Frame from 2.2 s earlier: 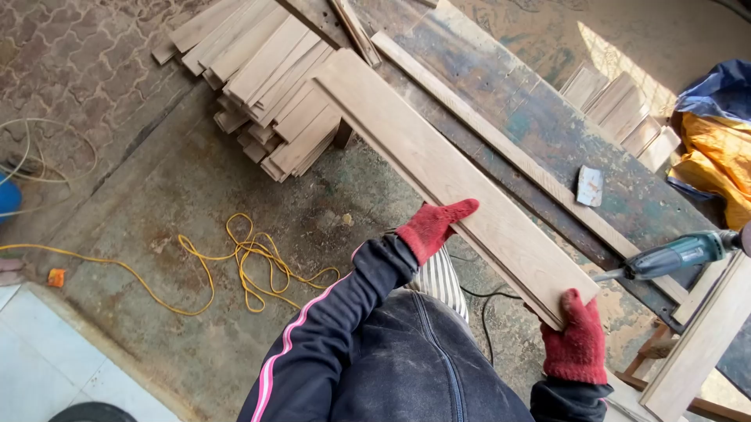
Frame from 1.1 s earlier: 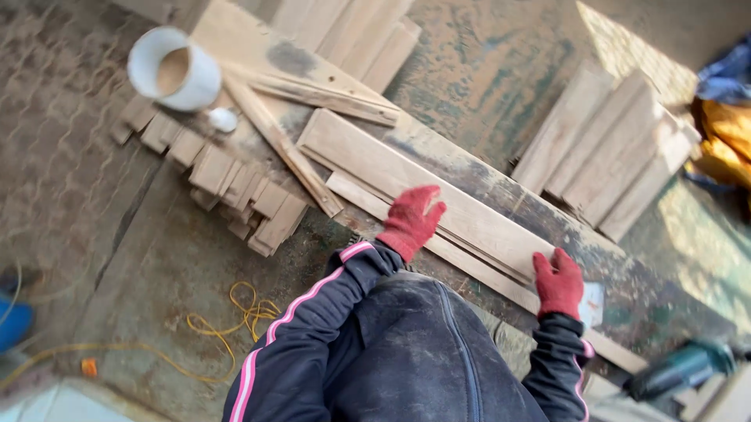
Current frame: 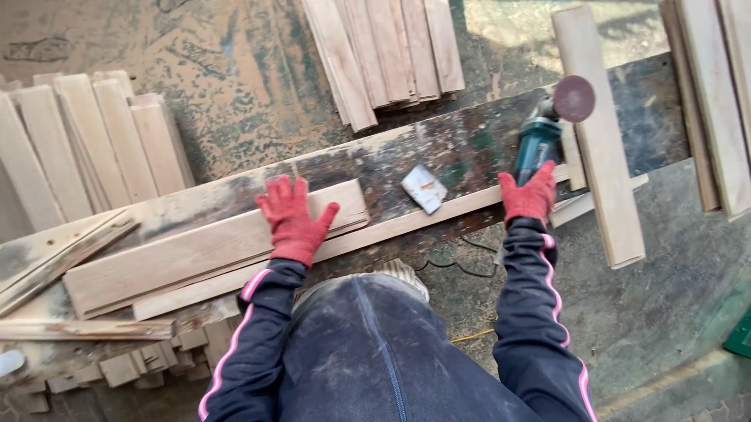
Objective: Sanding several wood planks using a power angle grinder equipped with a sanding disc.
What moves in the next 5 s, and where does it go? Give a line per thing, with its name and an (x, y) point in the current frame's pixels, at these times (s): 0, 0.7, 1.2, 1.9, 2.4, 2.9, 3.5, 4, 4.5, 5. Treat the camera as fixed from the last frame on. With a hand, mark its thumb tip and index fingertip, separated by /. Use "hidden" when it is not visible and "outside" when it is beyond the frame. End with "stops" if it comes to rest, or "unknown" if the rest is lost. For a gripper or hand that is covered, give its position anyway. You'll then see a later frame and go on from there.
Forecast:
teal angle grinder with sanding disc: (540, 143) (531, 198) (297, 317) (241, 363) (270, 403) (267, 413) (218, 297) (230, 259) (220, 258) (212, 258)
left hand: (338, 206)/(302, 180) (395, 217)/(362, 185) (349, 323)/(357, 275) (321, 356)/(325, 311) (355, 386)/(357, 335) (355, 385)/(352, 329) (294, 292)/(296, 260) (296, 269)/(301, 238) (291, 267)/(296, 237) (284, 264)/(290, 236)
right hand: (501, 177)/(550, 163) (519, 204)/(506, 202) (330, 357)/(341, 287) (287, 378)/(333, 315) (290, 381)/(338, 325) outside/(351, 325) (264, 329)/(284, 306) (267, 297)/(284, 280) (259, 299)/(279, 280) (253, 298)/(273, 277)

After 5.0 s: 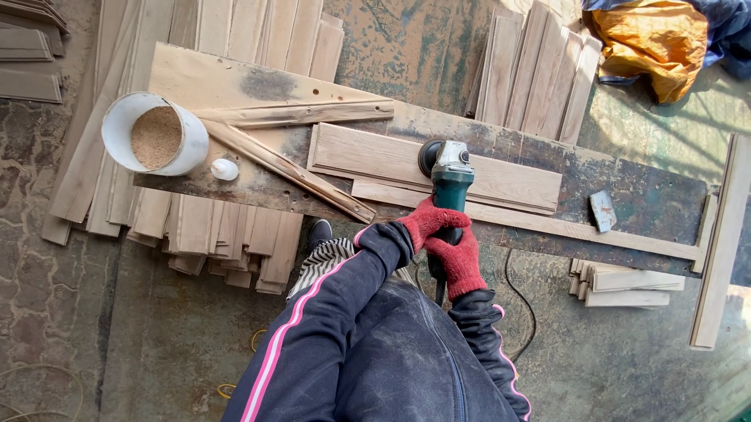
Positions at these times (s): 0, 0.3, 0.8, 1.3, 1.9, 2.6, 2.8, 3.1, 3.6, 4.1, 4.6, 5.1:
teal angle grinder with sanding disc: (449, 190) (442, 187) (422, 183) (391, 176) (353, 170) (404, 176) (427, 177) (459, 181) (453, 181) (410, 175) (375, 171) (368, 167)
left hand: (475, 224)/(459, 204) (467, 220)/(452, 200) (447, 213)/(434, 196) (414, 200)/(406, 189) (378, 188)/(369, 179) (427, 195)/(417, 185) (445, 196)/(437, 187) (478, 207)/(466, 194) (473, 206)/(461, 195) (430, 197)/(421, 186) (397, 190)/(390, 181) (389, 183)/(383, 176)
right hand: (420, 243)/(442, 232) (416, 240)/(436, 229) (396, 238)/(417, 224) (366, 238)/(390, 220) (332, 232)/(359, 211) (381, 233)/(405, 219) (400, 232)/(424, 220) (431, 235)/(452, 228) (427, 235)/(449, 226) (381, 234)/(407, 221) (347, 231)/(375, 215) (342, 228)/(369, 210)

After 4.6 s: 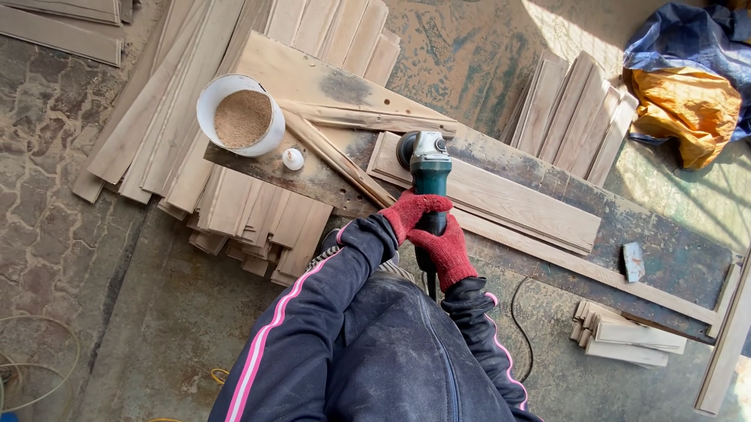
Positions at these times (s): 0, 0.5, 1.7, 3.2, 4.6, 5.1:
teal angle grinder with sanding disc: (431, 182) (426, 176) (475, 191) (507, 211) (408, 183) (466, 199)
left hand: (446, 203)/(436, 194) (442, 195)/(433, 188) (491, 216)/(476, 206) (518, 236)/(507, 224) (428, 203)/(419, 194) (481, 223)/(470, 210)
right hand: (401, 234)/(426, 224) (399, 231)/(423, 218) (446, 242)/(466, 235) (471, 256)/(491, 251) (385, 242)/(409, 226) (436, 251)/(457, 242)

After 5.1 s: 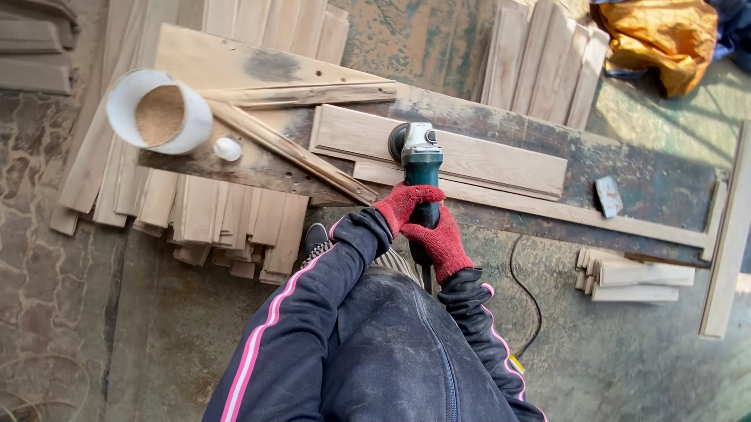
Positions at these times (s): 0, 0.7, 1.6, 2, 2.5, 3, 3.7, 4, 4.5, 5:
teal angle grinder with sanding disc: (421, 172) (418, 168) (437, 170) (403, 167) (443, 170) (470, 173) (413, 161) (388, 159) (364, 158) (390, 157)
left hand: (441, 194)/(432, 184) (438, 189)/(429, 182) (453, 193)/(444, 184) (426, 185)/(415, 180) (464, 191)/(454, 185) (484, 195)/(474, 188) (430, 180)/(423, 175) (409, 177)/(403, 171) (387, 173)/(381, 168) (413, 173)/(406, 167)
right hand: (395, 229)/(419, 217) (392, 225)/(417, 213) (405, 224)/(430, 215) (384, 227)/(408, 211) (413, 222)/(436, 213) (436, 223)/(458, 217) (384, 219)/(409, 207) (361, 222)/(386, 206) (343, 222)/(370, 205) (369, 219)/(394, 204)

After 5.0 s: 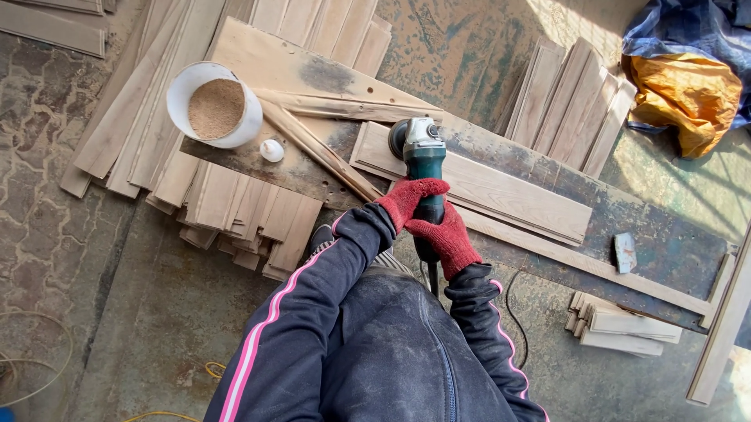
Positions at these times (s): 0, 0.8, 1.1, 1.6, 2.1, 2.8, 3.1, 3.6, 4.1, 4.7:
teal angle grinder with sanding disc: (425, 168) (494, 201) (477, 197) (422, 179) (392, 178) (478, 208) (460, 202) (394, 178) (414, 176) (487, 193)
left hand: (445, 187)/(435, 180) (509, 226)/(496, 218) (494, 221)/(481, 212) (440, 199)/(432, 191) (412, 196)/(402, 189) (490, 231)/(477, 221) (477, 225)/(463, 215) (414, 199)/(405, 191) (435, 193)/(424, 188) (504, 217)/(491, 209)
right hand: (396, 227)/(420, 214) (454, 248)/(475, 243) (440, 246)/(463, 240) (388, 238)/(415, 226) (368, 242)/(395, 224) (438, 255)/(461, 250) (421, 255)/(445, 247) (369, 242)/(397, 224) (386, 236)/(411, 224) (451, 243)/(473, 238)

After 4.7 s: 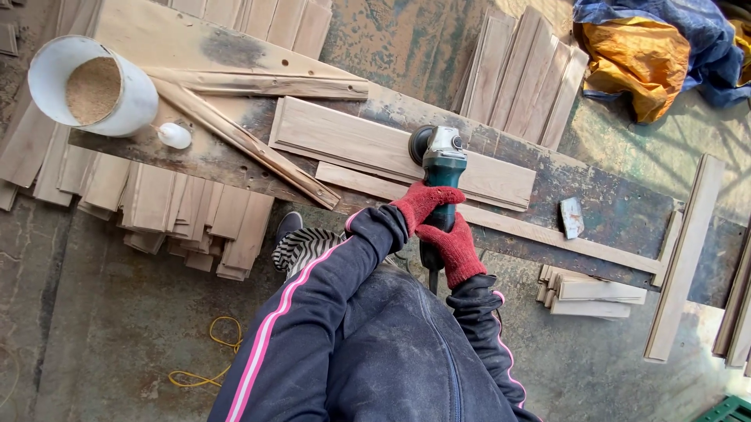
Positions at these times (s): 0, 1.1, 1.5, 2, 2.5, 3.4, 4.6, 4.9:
teal angle grinder with sanding disc: (442, 175) (327, 152) (386, 158) (440, 175) (365, 162) (326, 164) (388, 161) (445, 172)
left hand: (460, 197)/(449, 190) (351, 163)/(346, 162) (404, 176)/(398, 174) (452, 194)/(445, 190) (385, 179)/(378, 178) (346, 176)/(343, 176) (405, 178)/(398, 175) (460, 191)/(450, 186)
right hand: (410, 229)/(433, 222) (309, 220)/(338, 198) (359, 220)/(385, 208) (404, 223)/(426, 219) (338, 227)/(367, 213) (308, 234)/(336, 214) (354, 223)/(381, 212) (408, 221)/(429, 218)

